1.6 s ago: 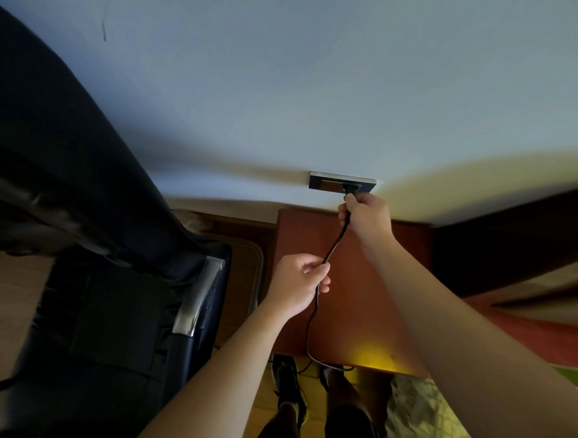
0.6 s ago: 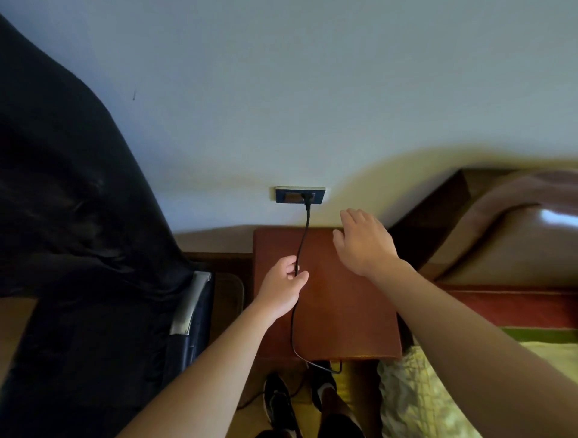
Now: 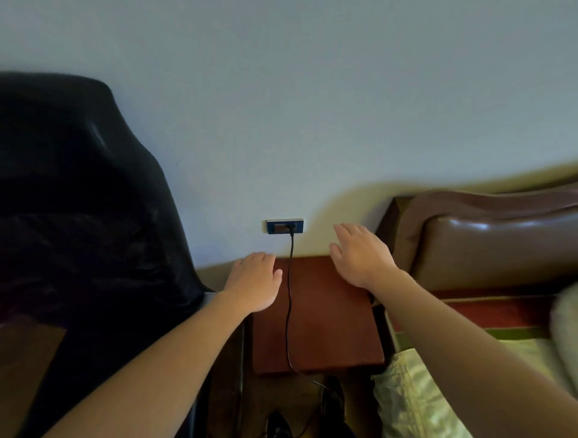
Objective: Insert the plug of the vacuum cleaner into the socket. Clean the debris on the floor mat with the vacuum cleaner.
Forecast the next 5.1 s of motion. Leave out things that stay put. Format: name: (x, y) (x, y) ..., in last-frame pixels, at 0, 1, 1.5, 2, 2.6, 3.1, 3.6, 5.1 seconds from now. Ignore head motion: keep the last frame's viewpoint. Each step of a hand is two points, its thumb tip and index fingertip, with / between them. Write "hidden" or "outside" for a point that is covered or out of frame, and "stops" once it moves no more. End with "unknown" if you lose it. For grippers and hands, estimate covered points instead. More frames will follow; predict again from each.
left hand: (279, 267)/(273, 256) (433, 307)/(400, 260) outside/(308, 378) unknown
right hand: (333, 240)/(337, 228) outside outside unknown

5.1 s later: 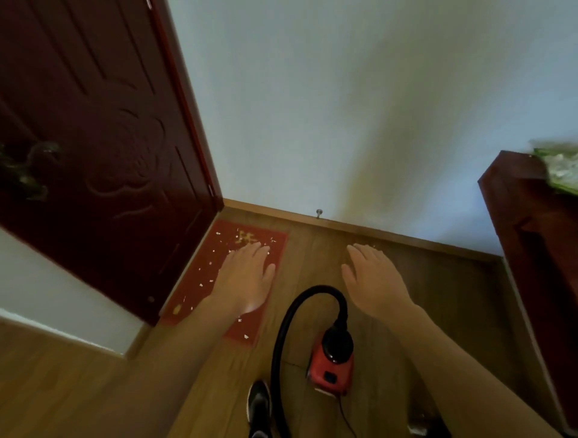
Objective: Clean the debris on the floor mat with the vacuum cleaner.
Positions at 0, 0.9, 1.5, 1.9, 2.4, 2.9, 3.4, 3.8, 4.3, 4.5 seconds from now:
black ribbed vacuum cleaner hose: (281, 336) (281, 336) (281, 336) (285, 332) (289, 325) (300, 311) (302, 319) (303, 325) (303, 324) (295, 322)
left hand: (272, 261)/(266, 240) (277, 295)/(274, 284) (276, 340)/(271, 333) (280, 349)/(272, 342) (285, 342)/(280, 337) (289, 325)/(287, 317) (293, 326)/(292, 314) (293, 332)/(292, 321) (282, 330)/(282, 323) (281, 325)/(280, 318)
right hand: (343, 262)/(347, 243) (314, 297)/(318, 290) (306, 327)/(309, 322) (303, 338)/(306, 335) (300, 332)/(302, 329) (304, 308)/(305, 299) (302, 313)/(299, 304) (305, 317)/(304, 309) (314, 315)/(314, 305) (295, 316)/(293, 303)

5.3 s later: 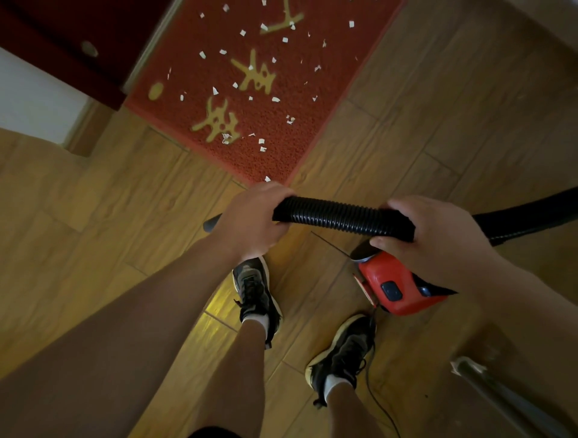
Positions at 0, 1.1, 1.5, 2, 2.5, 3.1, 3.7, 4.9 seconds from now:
black ribbed vacuum cleaner hose: (341, 217) (323, 231) (322, 249) (363, 281) (387, 313) (384, 305) (383, 305) (377, 300)
left hand: (288, 221)/(298, 205) (301, 183)/(282, 167) (313, 185)/(295, 180) (376, 244)/(375, 220) (404, 282)/(403, 257) (397, 275)/(394, 246) (390, 276)/(390, 247) (390, 265)/(385, 238)
right hand: (371, 237)/(386, 229) (331, 264)/(345, 257) (325, 284)/(338, 270) (359, 303)/(364, 300) (381, 324)/(388, 318) (398, 297)/(395, 300) (396, 291)/(402, 304) (391, 290)/(392, 300)

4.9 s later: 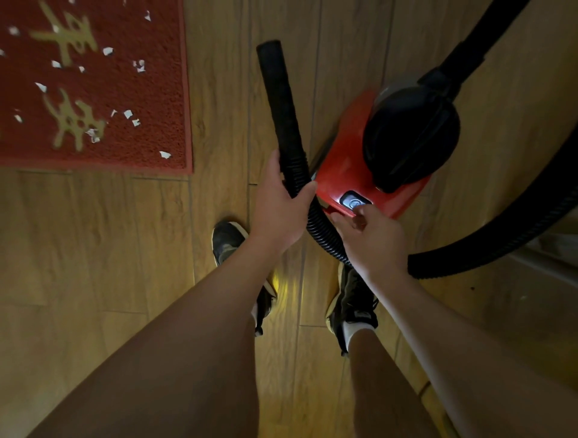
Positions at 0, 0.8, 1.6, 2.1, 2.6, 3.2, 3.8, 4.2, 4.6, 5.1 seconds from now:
black ribbed vacuum cleaner hose: (323, 231) (210, 204) (136, 169) (150, 164) (144, 175) (151, 168) (132, 134) (117, 129) (107, 126) (94, 131)
left hand: (314, 181)/(293, 147) (195, 150)/(178, 130) (120, 123)/(125, 128) (145, 134)/(153, 144) (143, 151)/(156, 164) (149, 146)/(164, 162) (131, 120)/(146, 129) (114, 114)/(129, 122) (107, 111)/(117, 113) (97, 125)/(106, 122)
right hand: (336, 210)/(348, 221) (201, 222)/(219, 208) (122, 191)/(139, 180) (136, 179)/(150, 168) (130, 188)/(135, 176) (133, 178)/(143, 171) (110, 140)/(117, 133) (100, 138)/(105, 130) (92, 134)/(104, 131) (73, 139)/(87, 136)

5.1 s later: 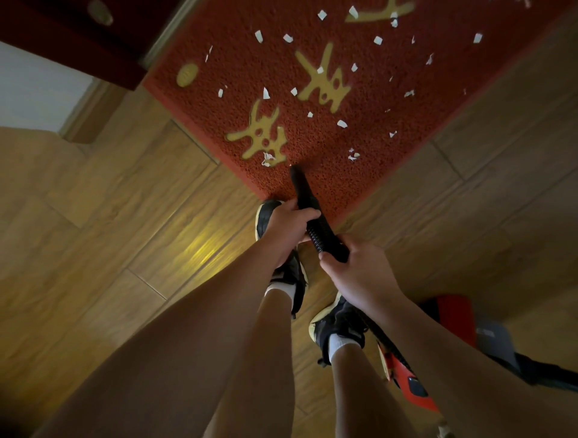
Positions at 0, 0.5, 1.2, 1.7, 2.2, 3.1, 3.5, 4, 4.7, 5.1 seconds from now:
black ribbed vacuum cleaner hose: (321, 233) (301, 227) (286, 205) (304, 188) (297, 173) (254, 144) (253, 135) (245, 122) (240, 101) (243, 113)
left hand: (316, 213)/(316, 206) (296, 207)/(295, 200) (286, 182)/(281, 175) (301, 168)/(298, 163) (295, 147)/(288, 147) (251, 114)/(246, 117) (251, 107)/(246, 102) (242, 94)/(237, 96) (239, 70)/(232, 71) (240, 85)/(235, 83)
right hand: (320, 253)/(332, 260) (299, 244)/(310, 249) (284, 224)/(299, 229) (300, 201)/(311, 204) (293, 185)/(304, 188) (249, 152)/(266, 157) (247, 142)/(264, 150) (239, 129)/(254, 134) (233, 109)/(248, 114) (235, 120)/(252, 129)

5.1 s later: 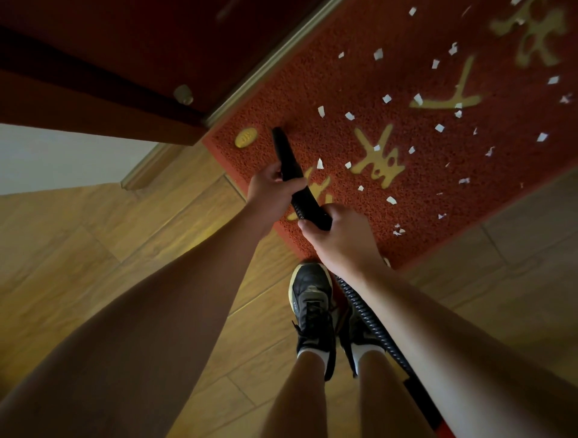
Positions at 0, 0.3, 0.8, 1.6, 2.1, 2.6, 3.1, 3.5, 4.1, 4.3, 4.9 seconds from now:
black ribbed vacuum cleaner hose: (307, 206) (314, 223) (328, 247) (359, 263) (369, 260) (370, 266) (379, 280) (386, 281) (416, 294) (421, 298) (424, 322)
left hand: (308, 178)/(299, 168) (316, 197)/(306, 185) (334, 220)/(321, 202) (371, 240)/(353, 218) (376, 234)/(359, 214) (373, 241)/(369, 227) (379, 254)/(369, 235) (386, 254)/(373, 234) (418, 267)/(406, 248) (421, 272)/(413, 256) (423, 295)/(414, 280)
right hand: (301, 218)/(315, 226) (310, 235)/(321, 242) (326, 260)/(335, 272) (354, 276)/(364, 292) (367, 274)/(376, 288) (367, 282)/(375, 289) (377, 299)/(388, 316) (386, 301)/(392, 313) (418, 312)/(425, 323) (424, 316)/(431, 330) (431, 345)/(433, 350)

